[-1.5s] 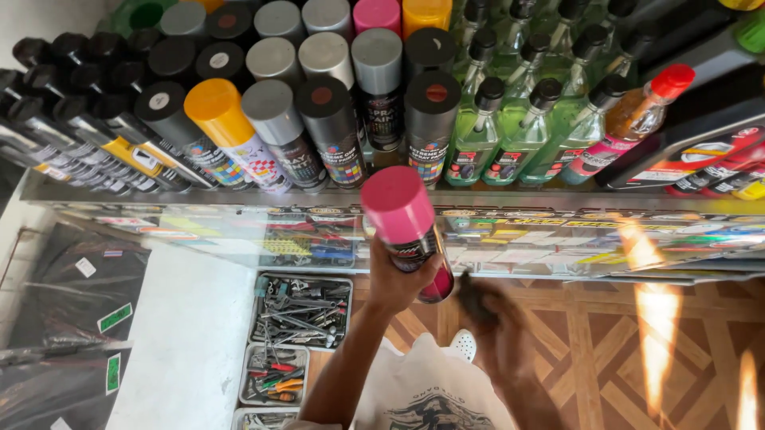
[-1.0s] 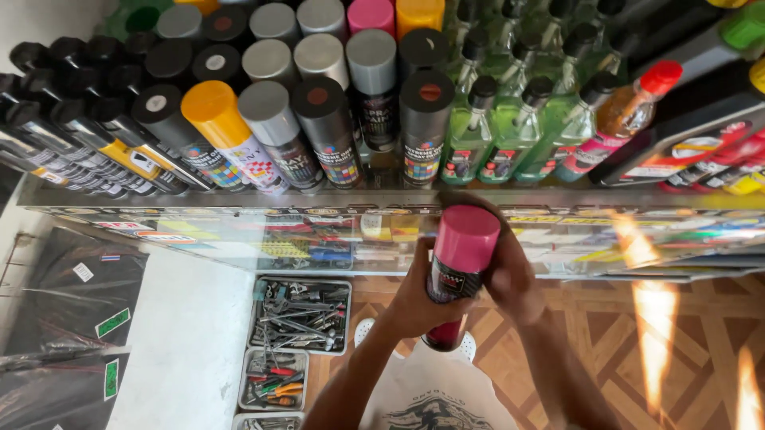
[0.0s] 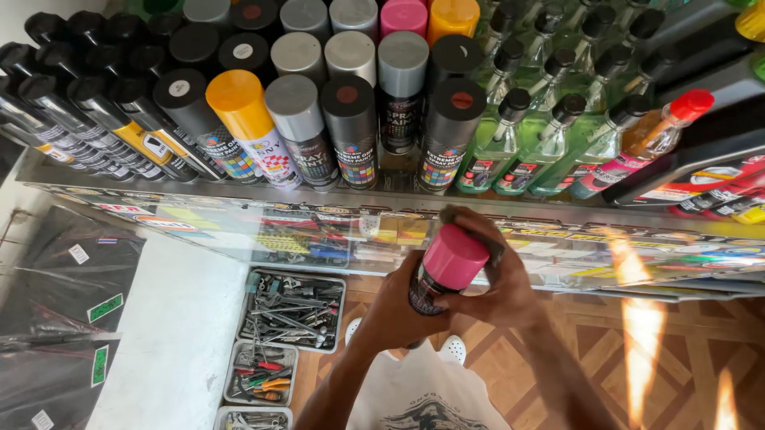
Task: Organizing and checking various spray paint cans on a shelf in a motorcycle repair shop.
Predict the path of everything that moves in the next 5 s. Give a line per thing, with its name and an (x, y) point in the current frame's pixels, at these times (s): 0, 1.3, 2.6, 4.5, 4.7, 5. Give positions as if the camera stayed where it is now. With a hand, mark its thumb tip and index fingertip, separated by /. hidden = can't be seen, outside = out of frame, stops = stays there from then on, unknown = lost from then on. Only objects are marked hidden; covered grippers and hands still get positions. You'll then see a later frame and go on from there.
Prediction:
pink-capped spray can: (442, 272) (407, 190) (397, 148) (404, 141) stops
gray-capped black spray can: (402, 91) (402, 91) (396, 62) hidden hidden (491, 149)
dark wiping rag: (469, 227) (497, 286) (420, 91) hidden hidden (622, 33)
left hand: (449, 317)/(437, 266) (431, 211)/(387, 171) (409, 201)/(373, 181) (425, 238)/(399, 233) (390, 177)/(354, 103) (416, 205)/(467, 145)
right hand: (439, 304)/(457, 227) (489, 277)/(493, 285) (423, 136)/(404, 90) unknown

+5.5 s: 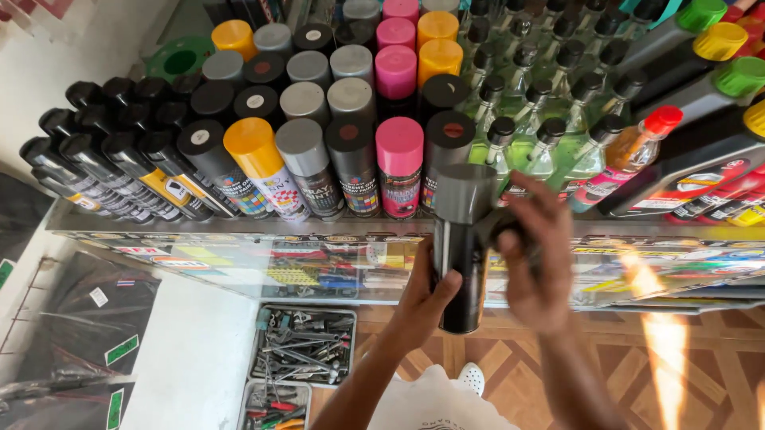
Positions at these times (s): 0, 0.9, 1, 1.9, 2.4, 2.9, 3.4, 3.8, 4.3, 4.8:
gray-capped black spray can: (460, 247) (448, 258) (449, 269) (445, 278) (439, 283) (425, 281) (425, 280) (430, 276) (437, 280) (451, 282)
dark wiping rag: (508, 233) (459, 275) (465, 215) (464, 293) (462, 315) (452, 336) (453, 342) (435, 291) (448, 277) (468, 237)
left hand: (457, 276)/(449, 232) (410, 281)/(424, 241) (429, 284)/(431, 241) (441, 291)/(439, 259) (431, 300)/(439, 271) (420, 297)/(422, 265) (425, 292)/(415, 257) (420, 287)/(418, 261) (422, 291)/(424, 264) (427, 285)/(441, 265)
right hand: (496, 239)/(505, 197) (436, 332)/(453, 263) (435, 316)/(453, 234) (459, 380)/(462, 292) (458, 385)/(460, 307) (458, 406)/(450, 335) (446, 416)/(442, 337) (433, 373)/(433, 302) (445, 368)/(445, 278) (462, 334)/(465, 253)

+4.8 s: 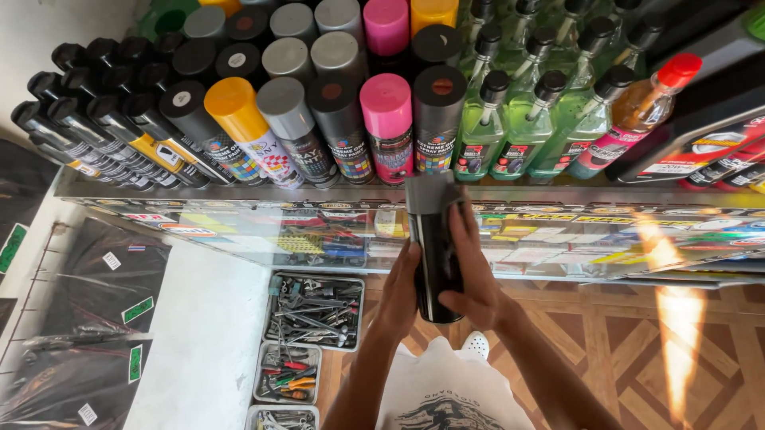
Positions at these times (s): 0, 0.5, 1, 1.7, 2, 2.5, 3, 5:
gray-capped black spray can: (436, 247) (432, 253) (398, 239) (427, 255) (456, 281) (454, 265) (471, 260) outside
dark wiping rag: (453, 201) (445, 254) (438, 307) (487, 235) (436, 215) (468, 219) (498, 230) outside
left hand: (414, 251)/(431, 232) (423, 267)/(432, 240) (427, 265)/(392, 227) (442, 293)/(424, 237) (456, 314)/(450, 260) (462, 297)/(448, 239) (477, 302)/(462, 245) (383, 32)/outside
right hand: (443, 298)/(449, 217) (451, 306)/(451, 216) (497, 323)/(431, 280) (506, 271)/(496, 228) (464, 272)/(459, 212) (461, 268)/(458, 213) (475, 284)/(490, 223) outside

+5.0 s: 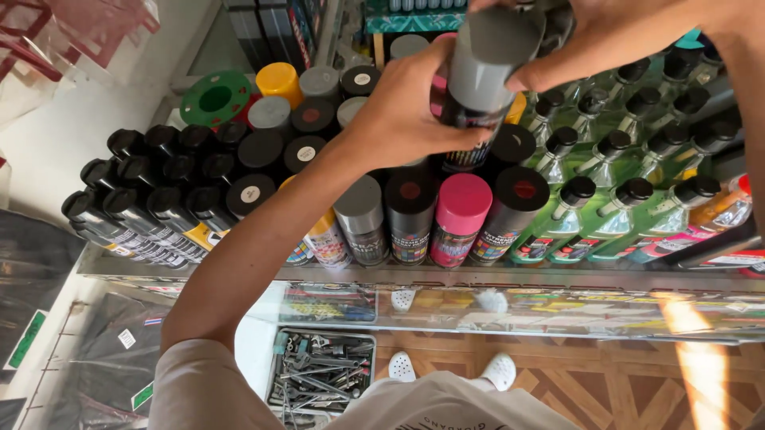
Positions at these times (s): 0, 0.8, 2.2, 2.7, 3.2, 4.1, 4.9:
gray-capped black spray can: (480, 93) (467, 134) (452, 148) stops
pink-capped spray can: (440, 93) (440, 93) (446, 102) (451, 10) (451, 109) (598, 351) (606, 391)
dark wiping rag: (552, 26) (478, 123) (468, 88) hidden hidden (680, 417) (653, 393)
left hand: (479, 139)/(475, 58) (453, 139)/(448, 66) (430, 144)/(430, 103) (480, 79)/(462, 14) (512, 212)/(505, 162) (617, 383)/(596, 333) (596, 407)/(596, 365)
right hand: (525, 83)/(484, 17) (496, 153)/(473, 126) (475, 111)/(440, 78) unknown

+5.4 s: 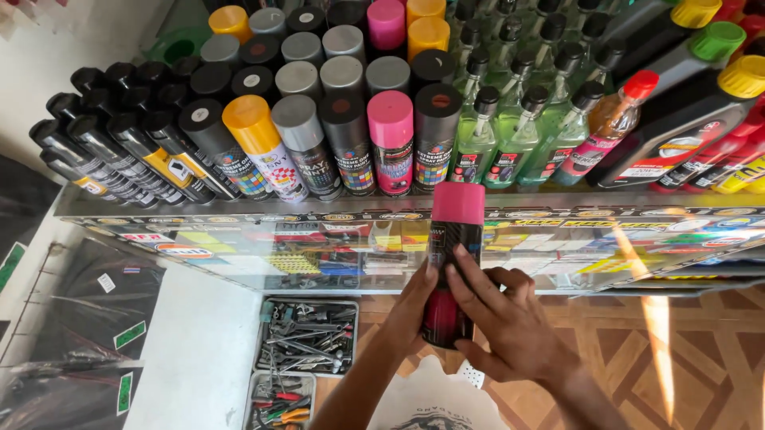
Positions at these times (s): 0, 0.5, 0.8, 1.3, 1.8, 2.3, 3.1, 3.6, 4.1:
pink-capped spray can: (452, 265) (442, 264) (453, 270) (453, 262) (456, 266) (450, 255) (428, 257) (436, 257) (437, 264)
dark wiping rag: (452, 257) (454, 254) (455, 252) (461, 242) (468, 231) (468, 213) (443, 299) (443, 249) (438, 237)
left hand: (433, 270)/(455, 249) (415, 264)/(446, 255) (431, 264)/(458, 257) (423, 254)/(461, 257) (443, 256)/(462, 256) (447, 258)/(456, 250) (420, 262)/(426, 238) (420, 259)/(434, 237) (422, 262)/(431, 243)
right hand: (455, 342)/(451, 272) (448, 371)/(435, 298) (449, 356)/(456, 270) (445, 358)/(439, 288) (455, 323)/(456, 235) (455, 310)/(465, 213) (439, 376)/(429, 305) (432, 347)/(429, 271) (438, 313)/(446, 222)

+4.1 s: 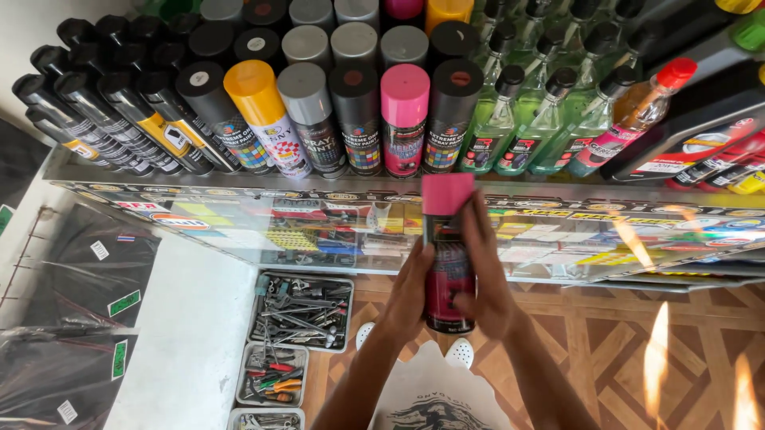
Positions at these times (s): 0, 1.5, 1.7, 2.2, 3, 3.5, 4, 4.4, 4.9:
pink-capped spray can: (449, 253) (430, 241) (428, 239) (430, 251) (462, 241) (561, 311) (611, 324) (654, 314) (603, 276)
dark wiping rag: (454, 225) (470, 273) (471, 269) (460, 307) (535, 282) (558, 236) (653, 258) (680, 291) (653, 279)
left hand: (432, 250)/(441, 230) (446, 262)/(432, 230) (453, 265)/(433, 229) (458, 267)/(430, 227) (486, 266)/(467, 223) (564, 336)/(574, 309) (623, 357)/(619, 304) (647, 353)/(641, 309) (601, 325)/(572, 281)
right hand: (452, 304)/(463, 209) (475, 339)/(468, 246) (516, 305)/(458, 249) (523, 300)/(457, 270) (549, 280)/(535, 255) (643, 214)/(569, 225) (655, 304)/(671, 255) (624, 341)/(651, 280) (670, 316)/(635, 240)

